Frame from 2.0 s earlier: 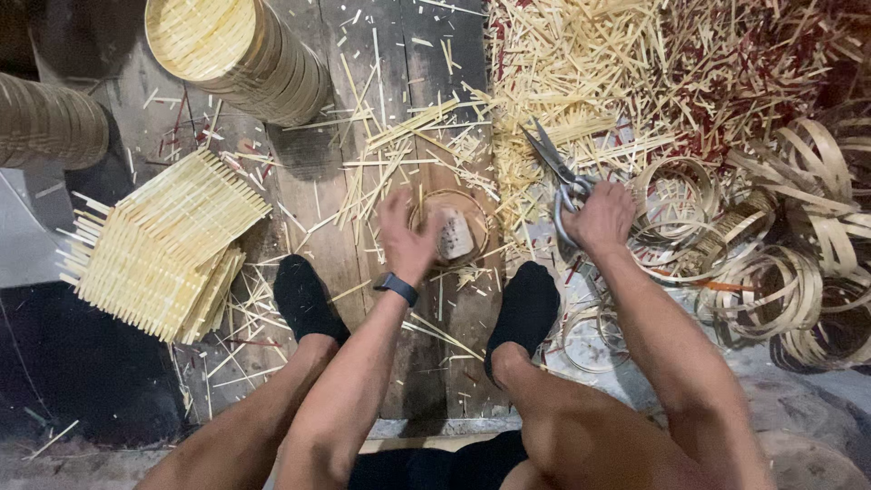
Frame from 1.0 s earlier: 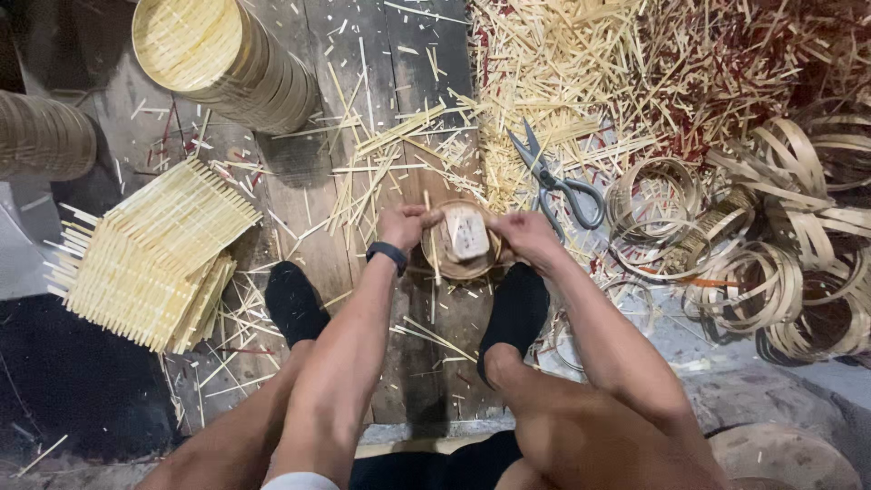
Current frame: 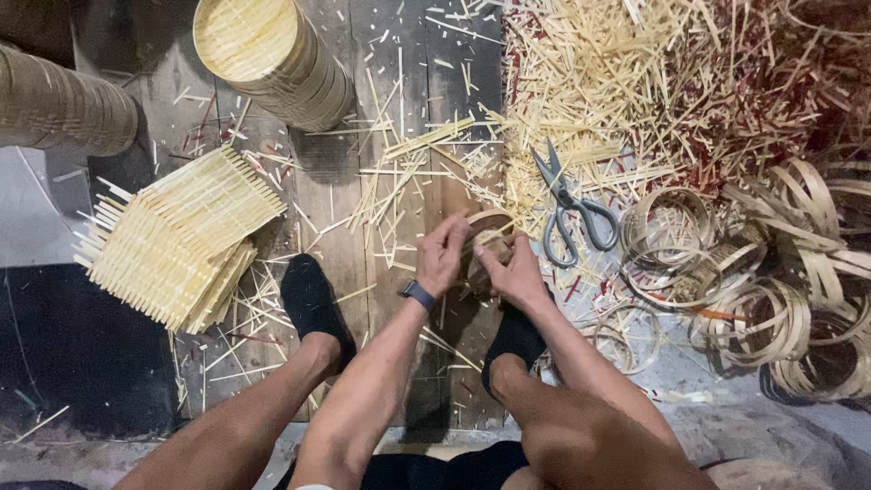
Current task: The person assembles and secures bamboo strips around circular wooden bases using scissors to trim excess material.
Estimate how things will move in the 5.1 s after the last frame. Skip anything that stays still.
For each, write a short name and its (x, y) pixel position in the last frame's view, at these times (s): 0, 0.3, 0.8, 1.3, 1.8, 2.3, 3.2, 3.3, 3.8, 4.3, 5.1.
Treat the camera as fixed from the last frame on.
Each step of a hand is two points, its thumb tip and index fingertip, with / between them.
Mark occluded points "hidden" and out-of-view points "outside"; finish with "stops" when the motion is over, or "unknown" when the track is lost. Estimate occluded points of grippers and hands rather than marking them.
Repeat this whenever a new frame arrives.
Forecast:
round wooden mold with handle: (487, 250) (486, 243) (540, 258) (519, 276) (524, 277) (525, 272) (462, 243) (465, 239) (463, 243) hidden hidden
round woven bamboo tray: (482, 237) (478, 233) (466, 228) (462, 180) (236, 26) (231, 16) stops
woven bamboo mat piece: (211, 203) (211, 203) (211, 203) (211, 203) (211, 203) (211, 203) (211, 203) (211, 203) (284, 183) (473, 233) (465, 233)
left hand: (461, 225)/(467, 212) (459, 223)/(464, 210) (462, 217)/(444, 206) (437, 225)/(456, 206) (238, 79)/(256, 67) (235, 79)/(254, 67) (428, 227)/(422, 218) (374, 223)/(361, 211) (284, 215)/(284, 206) (460, 278)/(455, 251) (413, 230)/(383, 213)
right hand: (480, 250)/(501, 243) (485, 247)/(501, 242) (562, 248)/(539, 248) (537, 268)/(532, 259) (542, 260)/(535, 264) (544, 258)/(536, 265) (486, 230)/(484, 208) (491, 231)/(488, 223) (543, 224)/(557, 211) (497, 242)/(502, 230) (667, 228)/(680, 217)

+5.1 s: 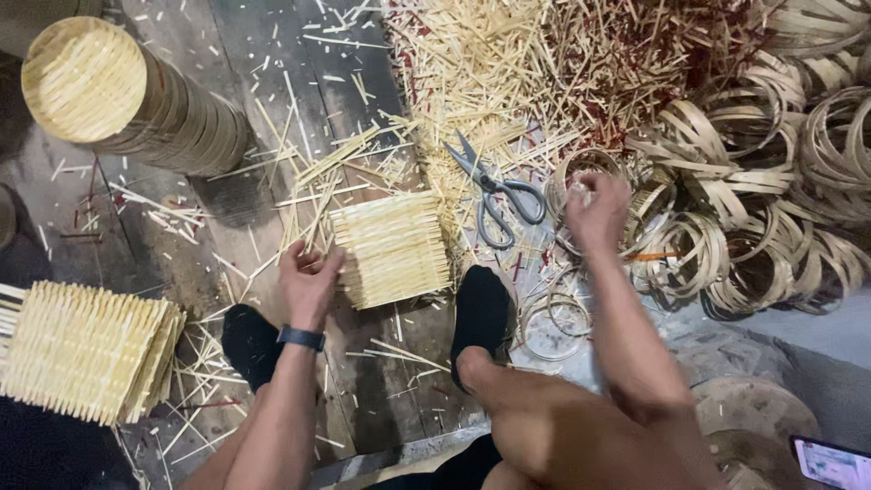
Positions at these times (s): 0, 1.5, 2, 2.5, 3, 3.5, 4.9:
thin bamboo ring: hidden (385, 383) (372, 294) (350, 248) (371, 231) (386, 237) (389, 246)
left hand: (339, 255)/(305, 244) (270, 222)/(355, 266) (291, 215)/(338, 259) (294, 203)/(298, 236) (318, 222)/(321, 221) (348, 240)/(342, 236) (351, 244)/(343, 239)
right hand: (573, 195)/(582, 183) (351, 336)/(341, 316) (331, 264)/(334, 232) (392, 195)/(398, 229) (404, 215)/(414, 209) (418, 219)/(424, 213) (420, 227)/(425, 221)

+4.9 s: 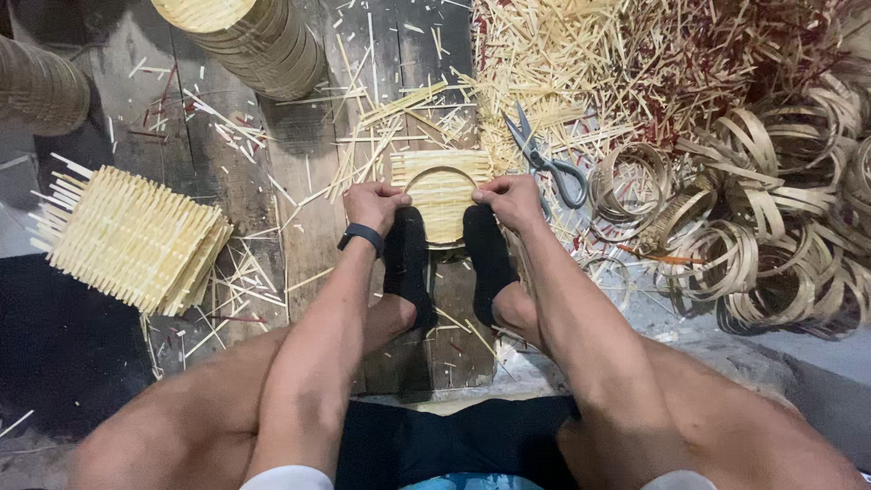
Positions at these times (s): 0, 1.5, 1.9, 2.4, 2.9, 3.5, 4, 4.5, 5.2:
metal scissors: (539, 162) (539, 162) (539, 162) (539, 162) (531, 180) (510, 198) (501, 187) stops
round wooden mold with handle: hidden hidden hidden (447, 189) (433, 200) (436, 199) (444, 200) stops
woven bamboo mat piece: (441, 197) (448, 205) (446, 203) (461, 201) (443, 193) (445, 192) (451, 197) stops
left hand: (406, 199)/(398, 194) (446, 164)/(440, 167) (444, 161)/(427, 179) (440, 218)/(456, 205) (459, 212)/(442, 166) (459, 212)/(419, 178) (456, 213)/(429, 171) (442, 221)/(448, 170) (472, 208)/(426, 175)
right hand: (476, 193)/(480, 189) (468, 176)/(476, 186) (473, 172)/(482, 192) (598, 162)/(610, 158) (535, 215)/(549, 190) (513, 216)/(536, 196) (517, 203)/(536, 188) (520, 206)/(537, 191) (525, 202)/(540, 187)

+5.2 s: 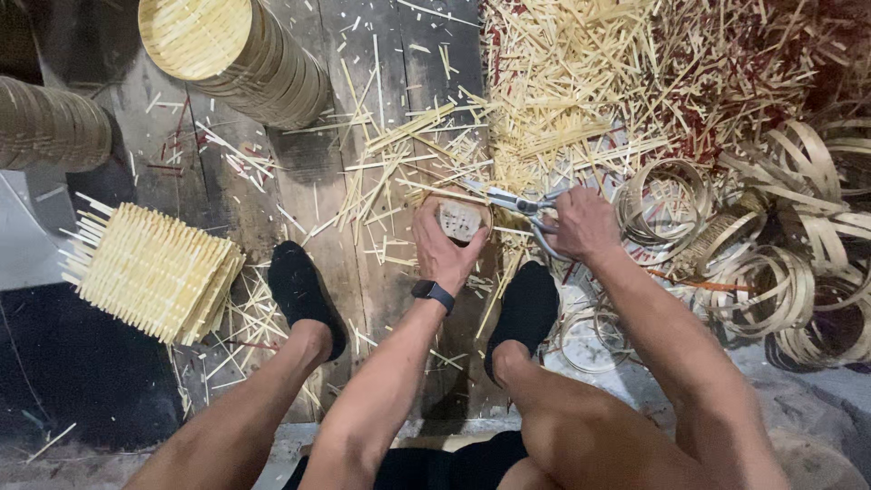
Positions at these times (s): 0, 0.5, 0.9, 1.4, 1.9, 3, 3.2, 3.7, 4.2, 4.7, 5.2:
metal scissors: (525, 207) (514, 201) (516, 201) (510, 203) (513, 206) (562, 179) stops
round wooden mold with handle: (459, 223) (462, 224) (462, 223) (458, 227) (456, 225) (467, 237) (467, 237) (467, 234) (465, 237) (464, 224) (476, 238)
woven bamboo mat piece: (456, 223) (459, 221) (459, 220) (457, 225) (454, 226) (465, 234) (471, 237) (469, 234) (466, 238) (464, 227) (468, 231)
left hand: (483, 231)/(435, 197) (470, 251)/(465, 196) (476, 245)/(452, 201) (458, 251)/(468, 205) (473, 247)/(473, 215) (453, 202)/(445, 193) (463, 197)/(462, 192) (435, 198)/(430, 193) (438, 234)/(429, 231) (450, 243)/(454, 238) (444, 246)/(441, 226)
right hand: (547, 221)/(565, 204) (530, 223)/(560, 200) (537, 223)/(563, 202) (537, 220)/(554, 202) (538, 218)/(555, 203) (511, 220)/(522, 203) (497, 216)/(501, 215) (502, 232)/(507, 233) (499, 239)/(505, 243) (491, 240)/(497, 248) (514, 221)/(550, 201)

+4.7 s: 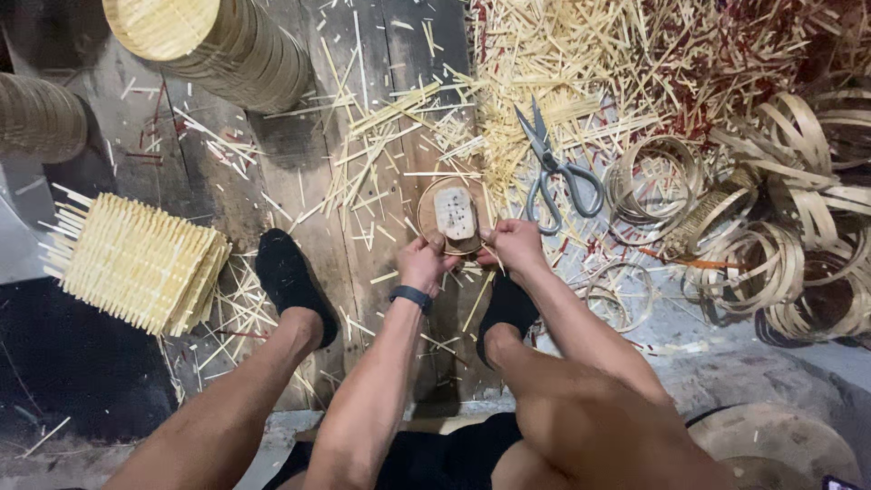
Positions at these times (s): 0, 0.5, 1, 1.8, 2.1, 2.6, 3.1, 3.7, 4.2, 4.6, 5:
round wooden mold with handle: (455, 215) (466, 228) (473, 232) (500, 247) (499, 248) (498, 242) (498, 238) (417, 212) (414, 255) stops
woven bamboo mat piece: (453, 218) (457, 220) (466, 219) (402, 216) (403, 167) outside outside (91, 15) (91, 15) (91, 15) (163, 24)
tall stack of round bamboo trays: (216, 50) (216, 50) (216, 50) (216, 50) (216, 50) (216, 50) (216, 50) (216, 50) (216, 50) (216, 50) (254, 51)
left hand: (441, 235)/(446, 230) (434, 237)/(431, 218) (442, 206)/(446, 198) (434, 218)/(420, 200) (403, 217)/(418, 194) (191, 60)/(195, 32) (197, 57)/(202, 38) (139, 303)/(135, 272) (213, 304)/(170, 255) (290, 155)/(177, 90) (310, 142)/(224, 86)
right hand: (481, 230)/(488, 239) (503, 210)/(539, 190) (459, 239)/(485, 219) (508, 247)/(507, 230) (511, 247)/(509, 231) (513, 239)/(507, 228) (516, 235)/(507, 227) (440, 225)/(444, 188) (509, 252)/(518, 207) (373, 146)/(352, 55) (311, 112)/(312, 75)

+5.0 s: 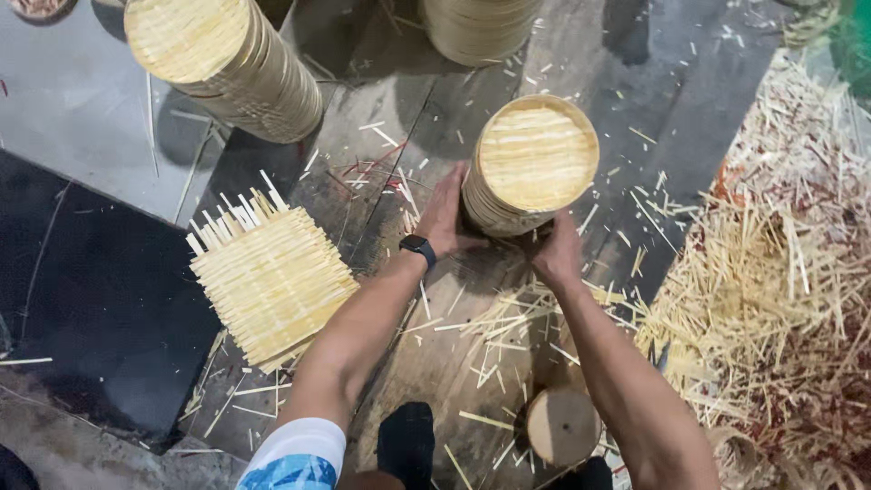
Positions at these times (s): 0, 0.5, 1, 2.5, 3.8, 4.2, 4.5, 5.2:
woven bamboo mat piece: (538, 154) (394, 94) (329, 57) (323, 9) hidden hidden hidden hidden
tall stack of round bamboo trays: (525, 173) (407, 122) (351, 91) (346, 76) (346, 76) (346, 76) (346, 76) hidden
woven bamboo mat with long strips: (275, 286) (275, 286) (275, 286) (269, 268) (516, 353) (520, 352) (529, 350) (531, 359)
left hand: (486, 243)/(458, 160) (427, 202)/(381, 146) (392, 165)/(323, 126) (269, 260)/(266, 262) (494, 348)/(484, 332) (506, 363)/(500, 320) (515, 404)/(542, 370) (509, 413)/(543, 375)
right hand: (518, 233)/(536, 206) (448, 205)/(467, 161) (458, 254)/(469, 227) outside/(598, 476) (551, 378)/(558, 368) (549, 375)/(557, 364) (558, 375)/(566, 363) (658, 459)/(668, 456)

